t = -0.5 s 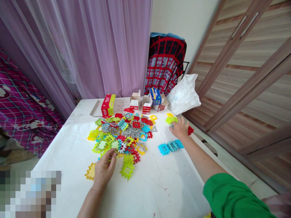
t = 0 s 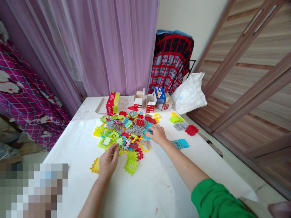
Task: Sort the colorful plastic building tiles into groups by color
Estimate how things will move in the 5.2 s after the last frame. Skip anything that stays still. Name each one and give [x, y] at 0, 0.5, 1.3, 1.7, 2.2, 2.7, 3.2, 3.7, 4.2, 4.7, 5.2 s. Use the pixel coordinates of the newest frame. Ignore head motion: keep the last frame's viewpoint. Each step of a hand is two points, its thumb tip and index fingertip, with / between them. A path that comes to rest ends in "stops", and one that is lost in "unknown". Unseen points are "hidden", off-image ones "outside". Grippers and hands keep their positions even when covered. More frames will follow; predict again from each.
grey square tile: hidden hidden hidden [136, 125] [142, 132] [143, 134] [137, 132] [128, 146] [123, 144] [126, 144] [150, 134]
left hand: [118, 149]/[118, 145] [118, 148]/[119, 145] [120, 149]/[121, 146] [119, 149]/[121, 146] [119, 150]/[121, 146] [119, 149]/[121, 146] [119, 149]/[121, 146] [128, 154]/[126, 142] [122, 149]/[126, 142] [125, 152]/[127, 142] [117, 148]/[119, 140]
right hand: [147, 132]/[148, 130] [138, 131]/[142, 127] [137, 132]/[139, 126] [137, 125]/[137, 126] [145, 128]/[142, 130] [143, 135]/[141, 131] [140, 135]/[136, 130] [130, 144]/[126, 139] [124, 151]/[123, 139] [123, 149]/[123, 138] [147, 137]/[152, 132]

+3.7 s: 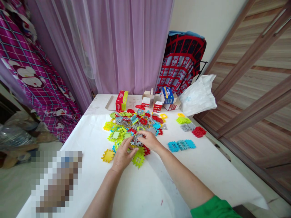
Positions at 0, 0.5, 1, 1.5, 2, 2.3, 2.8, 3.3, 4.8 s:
grey square tile: [137, 140] [133, 138] [135, 137] [158, 131] [187, 125] stops
left hand: [136, 147]/[134, 137] [132, 142]/[134, 137] [134, 145]/[136, 137] [128, 141]/[128, 134] [130, 141]/[129, 136] [130, 141]/[130, 137] [129, 140]/[129, 136] [125, 139]/[125, 135] [136, 143]/[135, 145]
right hand: [138, 138]/[135, 134] [133, 144]/[132, 134] [133, 142]/[133, 133] [155, 134]/[159, 129] [184, 125]/[190, 123] [183, 125]/[189, 123] [187, 122]/[190, 122] [160, 132]/[158, 132] [141, 140]/[142, 144]

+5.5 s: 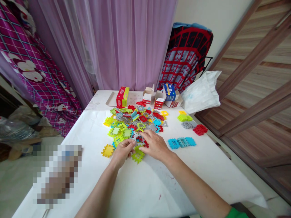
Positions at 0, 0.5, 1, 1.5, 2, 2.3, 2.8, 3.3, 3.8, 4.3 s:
grey square tile: [138, 140] [140, 142] [140, 146] [155, 139] [187, 124] stops
lime green window tile: [138, 156] [138, 156] [138, 156] [138, 156] [138, 156] [138, 156] [138, 156] [138, 156] [138, 156] [138, 147]
lime green solid tile: [139, 150] [139, 150] [139, 150] [139, 150] [139, 150] [139, 150] [139, 150] [139, 150] [139, 148] [138, 142]
left hand: [136, 141]/[135, 144] [138, 141]/[137, 146] [137, 141]/[137, 145] [139, 142]/[139, 143] [138, 143]/[138, 143] [139, 143]/[138, 143] [138, 142]/[138, 142] [126, 147]/[126, 143] [135, 158]/[123, 139] [137, 151]/[132, 139]
right hand: [141, 147]/[138, 134] [143, 151]/[140, 135] [145, 152]/[138, 140] [160, 145]/[156, 137] [193, 127]/[189, 122] [192, 126]/[185, 121] [185, 126]/[180, 122] [156, 142]/[151, 138] [155, 142]/[150, 140] [153, 143]/[149, 142]

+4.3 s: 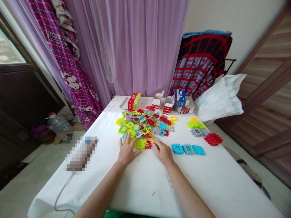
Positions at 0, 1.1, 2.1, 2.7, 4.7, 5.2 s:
lime green window tile: [140, 145] [147, 146] [155, 151] [153, 153] [196, 123] [196, 123]
left hand: [140, 149]/[137, 138] [144, 144]/[142, 149] [147, 152]/[147, 149] [150, 152]/[148, 153] [148, 152]/[149, 156] [149, 145]/[150, 147]
right hand: [156, 145]/[152, 143] [151, 151]/[151, 140] [160, 148]/[156, 146] [152, 157]/[153, 145] unknown

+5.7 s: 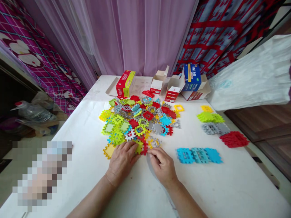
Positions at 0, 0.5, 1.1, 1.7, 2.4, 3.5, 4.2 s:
lime green solid tile: [137, 147] [137, 147] [140, 146] [143, 151] [209, 113] [209, 117] [209, 117]
left hand: [139, 155]/[139, 146] [135, 150]/[138, 145] [134, 146]/[136, 141] [138, 151]/[140, 148] [139, 152]/[141, 147] [142, 156]/[145, 153] [130, 152]/[119, 135]
right hand: [153, 155]/[147, 153] [152, 153]/[146, 149] [148, 155]/[148, 143] [141, 159]/[145, 145] [217, 119]/[211, 109] [189, 131]/[183, 124] [145, 162]/[139, 155]

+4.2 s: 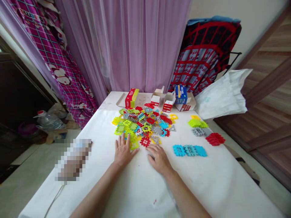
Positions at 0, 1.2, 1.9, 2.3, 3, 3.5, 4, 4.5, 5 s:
yellow square frame tile: [156, 141] [149, 144] [143, 143] [145, 143] [144, 142] [146, 143] [146, 142] [178, 114] [174, 114]
left hand: [137, 148]/[129, 135] [143, 146]/[143, 139] [139, 141]/[138, 142] [139, 141]/[140, 143] [141, 142]/[142, 138] [142, 143]/[143, 140] [142, 143]/[143, 142] [139, 140]/[141, 139] [139, 141]/[140, 140]
right hand: [149, 154]/[145, 149] [154, 143]/[152, 144] [148, 146]/[151, 137] [144, 148]/[148, 139] [149, 147]/[146, 138] [151, 147]/[149, 140] [149, 147]/[149, 137] [180, 118]/[179, 111] [176, 118]/[173, 113]

